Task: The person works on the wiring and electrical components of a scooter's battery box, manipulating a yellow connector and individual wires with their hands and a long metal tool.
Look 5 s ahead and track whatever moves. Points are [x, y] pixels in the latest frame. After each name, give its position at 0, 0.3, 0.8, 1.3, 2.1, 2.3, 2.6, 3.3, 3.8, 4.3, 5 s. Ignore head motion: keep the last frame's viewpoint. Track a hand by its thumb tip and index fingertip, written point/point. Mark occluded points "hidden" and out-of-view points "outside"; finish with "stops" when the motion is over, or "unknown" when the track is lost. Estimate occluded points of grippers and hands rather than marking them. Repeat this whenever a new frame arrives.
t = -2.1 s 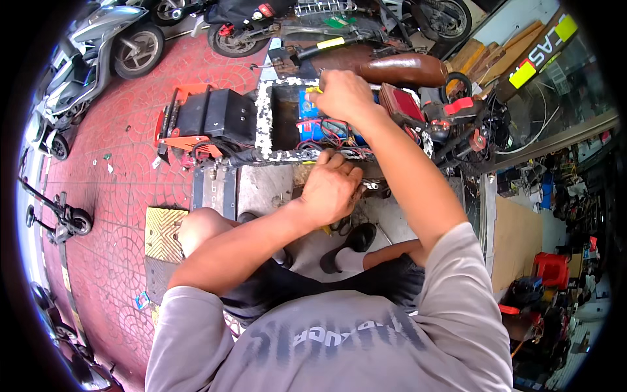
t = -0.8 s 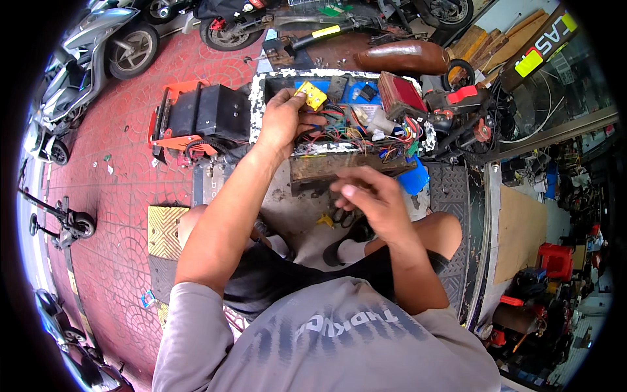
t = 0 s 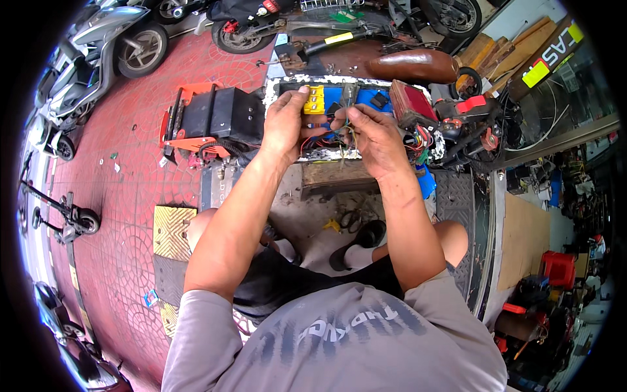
yellow terminal block connector: [313, 100] [297, 95] [296, 97] [294, 98] [295, 99] [295, 97] [291, 90] [297, 89] [302, 88] [306, 83] [309, 81]
bunch of thin wires with ring terminals: [350, 127] [336, 116] [321, 122] [326, 117] [327, 116] [328, 115] [327, 115] [328, 117] [333, 114] stops
left hand: [303, 88]/[312, 97] [292, 80]/[302, 90] [281, 84]/[297, 93] [280, 93]/[292, 85] [278, 97]/[295, 84] [278, 100]/[295, 84] [281, 101]/[295, 75] [294, 102]/[298, 76] [304, 98]/[302, 77] [306, 92]/[304, 74] [305, 95]/[310, 75]
right hand: [351, 111]/[339, 114] [326, 106]/[321, 109] [305, 116]/[311, 120] [299, 120]/[306, 126] [301, 117]/[303, 118] [302, 117]/[305, 117] [307, 118]/[309, 119] [313, 109]/[311, 114] [315, 108]/[317, 113] [321, 102]/[315, 103] [325, 99]/[321, 100]

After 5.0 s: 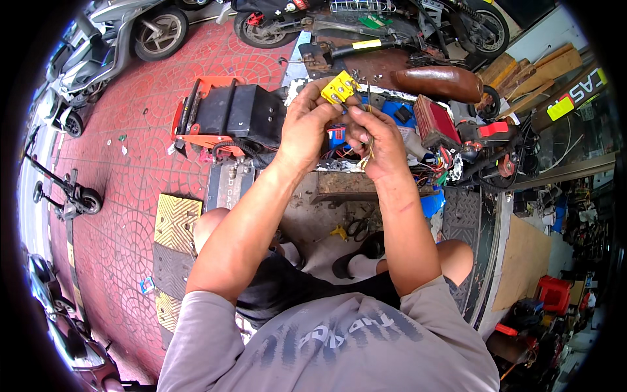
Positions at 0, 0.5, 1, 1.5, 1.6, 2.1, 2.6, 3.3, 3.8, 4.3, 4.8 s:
yellow terminal block connector: [339, 88] [340, 91] [336, 90] [335, 93] [337, 93] [346, 95] [327, 102] [323, 109] [325, 89] stops
bunch of thin wires with ring terminals: [365, 125] [365, 126] [362, 126] [364, 127] [365, 127] [372, 130] [362, 122] [355, 124] [346, 127] [342, 124] [346, 122]
left hand: [334, 103]/[341, 81] [328, 104]/[341, 86] [313, 87]/[339, 88] [317, 87]/[336, 91] [318, 87]/[335, 90] [327, 87]/[342, 87] [318, 83]/[335, 92] [326, 82]/[328, 99] [331, 93]/[332, 80] [326, 83]/[334, 72] [325, 84]/[333, 72]
right hand: [355, 109]/[349, 110] [354, 107]/[350, 110] [352, 105]/[346, 107] [353, 110]/[349, 112] [353, 109]/[350, 113] [361, 113]/[359, 117] [342, 116]/[344, 121] [334, 126]/[338, 129] [355, 108]/[339, 113] [346, 108]/[346, 120] [341, 112]/[350, 125]

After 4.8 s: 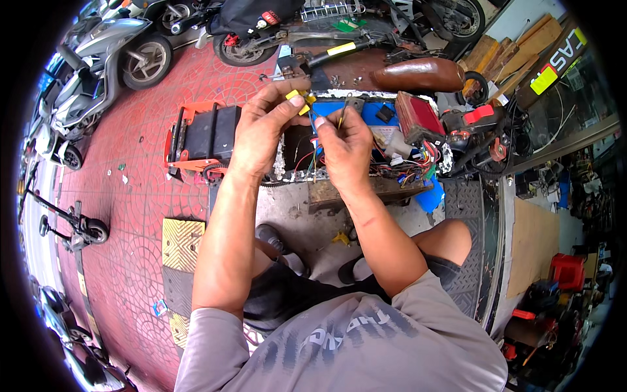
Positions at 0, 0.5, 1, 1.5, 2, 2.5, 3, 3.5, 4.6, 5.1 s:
yellow terminal block connector: [299, 101] [291, 111] [291, 106] [299, 103] [302, 102] [304, 103] [302, 100] [304, 99] [307, 101] [312, 96]
left hand: [296, 97]/[304, 84] [295, 110]/[301, 100] [291, 114]/[292, 105] [295, 111]/[299, 93] [297, 109]/[300, 82] [297, 108]/[303, 83] [297, 106]/[303, 82] [298, 105]/[303, 83] [304, 109]/[309, 86] [311, 108]/[315, 82]
right hand: [318, 121]/[328, 133] [309, 129]/[318, 137] [325, 108]/[310, 120] [323, 107]/[318, 118] [325, 107]/[323, 120] [325, 106]/[325, 121] [324, 106]/[322, 116] [336, 104]/[336, 105] [329, 103]/[322, 116] [327, 94]/[323, 93]

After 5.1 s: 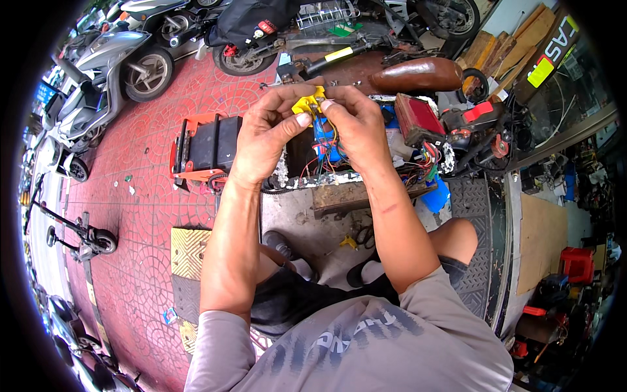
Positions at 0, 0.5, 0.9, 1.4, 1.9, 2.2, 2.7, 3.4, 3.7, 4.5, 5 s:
yellow terminal block connector: [310, 104] [330, 103] [342, 108] [347, 106] [359, 120] [365, 129] [361, 132] [382, 145] [387, 149] [391, 157] [385, 145]
bunch of thin wires with ring terminals: [326, 135] [338, 145] [349, 153] [349, 149] [354, 155] [356, 165] [354, 166] [365, 178] [370, 182] [376, 191] [364, 188]
green, blue and yellow controller leads: hidden hidden hidden hidden [431, 166] [431, 166] [431, 166] [414, 157] [414, 164] [418, 162] [420, 160]
left hand: [308, 116]/[311, 89] [329, 111]/[335, 102] [345, 118]/[352, 109] [344, 115]/[353, 109] [354, 126]/[361, 133] [357, 136]/[363, 143] [356, 137]/[363, 145] [380, 150]/[383, 149] [388, 155]/[388, 151] [389, 165]/[385, 163] [385, 151]/[386, 151]
right hand: [324, 101]/[320, 100] [344, 103]/[339, 100] [355, 109]/[353, 104] [360, 110]/[355, 109] [446, 125]/[439, 116] [442, 138]/[443, 139] [424, 122]/[426, 116] [423, 125]/[428, 111] [411, 143]/[432, 107] [421, 147]/[433, 121] [421, 139]/[440, 114]

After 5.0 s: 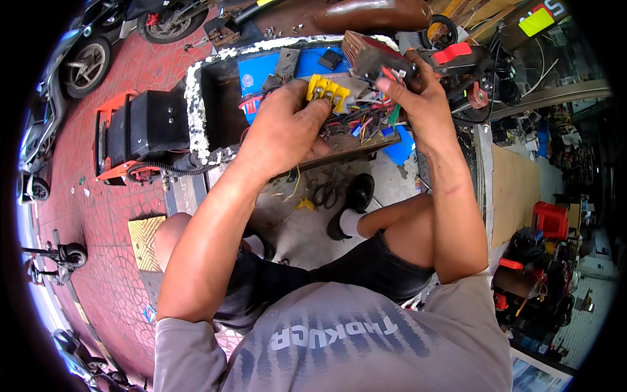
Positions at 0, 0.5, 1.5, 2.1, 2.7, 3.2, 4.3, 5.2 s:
yellow terminal block connector: [328, 94] [307, 74] [251, 47] [283, 61] [315, 89] [289, 47] [350, 106] [323, 65]
red and grey metal controller box: [377, 59] [363, 49] [351, 16] [345, 22] [349, 28] [352, 32] hidden hidden
bunch of thin wires with ring terminals: [305, 152] [293, 121] [246, 103] [273, 109] hidden hidden hidden [310, 129]
green, blue and yellow controller leads: [377, 111] [368, 87] [336, 57] [333, 63] [334, 62] [334, 61] hidden [362, 66]
left hand: [328, 102]/[331, 101] [304, 78]/[313, 87] [247, 56]/[261, 62] [279, 68]/[293, 74] [307, 103]/[303, 100] [294, 61]/[297, 65] [341, 117]/[339, 114] [318, 74]/[331, 70]
right hand: [378, 84]/[403, 54] [383, 103]/[399, 46] [376, 92]/[388, 34] [368, 62]/[354, 52] [369, 85]/[351, 74] [374, 68]/[366, 61] [382, 90]/[380, 77] [372, 77]/[374, 59]

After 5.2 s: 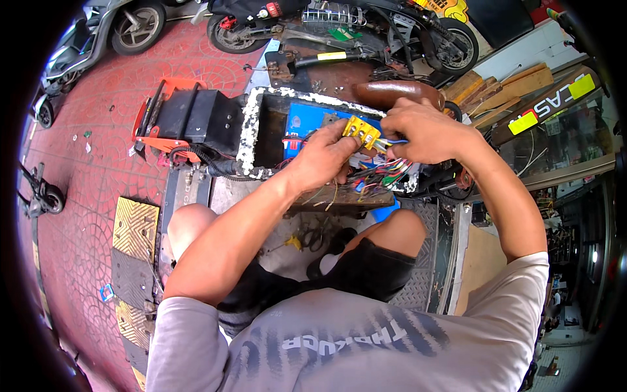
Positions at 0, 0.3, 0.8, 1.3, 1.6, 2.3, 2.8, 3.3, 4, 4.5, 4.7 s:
yellow terminal block connector: [362, 132] [339, 118] [297, 103] [296, 104] [323, 110] [343, 125] [340, 125] [338, 126] [347, 131] stops
bunch of thin wires with ring terminals: [338, 176] [333, 158] [314, 145] [312, 144] [322, 150] [327, 162] [326, 163] [324, 165] [311, 200] stops
green, blue and yellow controller leads: [390, 143] [365, 127] [335, 121] [337, 114] [346, 117] [355, 105] [350, 101] [351, 99] [368, 116] [367, 126] [370, 127]
left hand: [358, 138]/[365, 138] [338, 125]/[347, 125] [299, 111]/[308, 108] [302, 112]/[312, 110] [325, 115]/[332, 118] [341, 130]/[344, 138] [341, 133]/[342, 138] [340, 132]/[341, 135] [349, 144]/[345, 138] stops
right hand: [392, 151]/[396, 138] [381, 130]/[374, 121] [352, 122]/[345, 111] [347, 123]/[332, 121] [352, 121]/[349, 120] [354, 105]/[358, 113] [347, 100]/[364, 100] [347, 107]/[359, 104] [367, 125]/[371, 130] [369, 136]/[365, 138] [370, 138]/[367, 136]

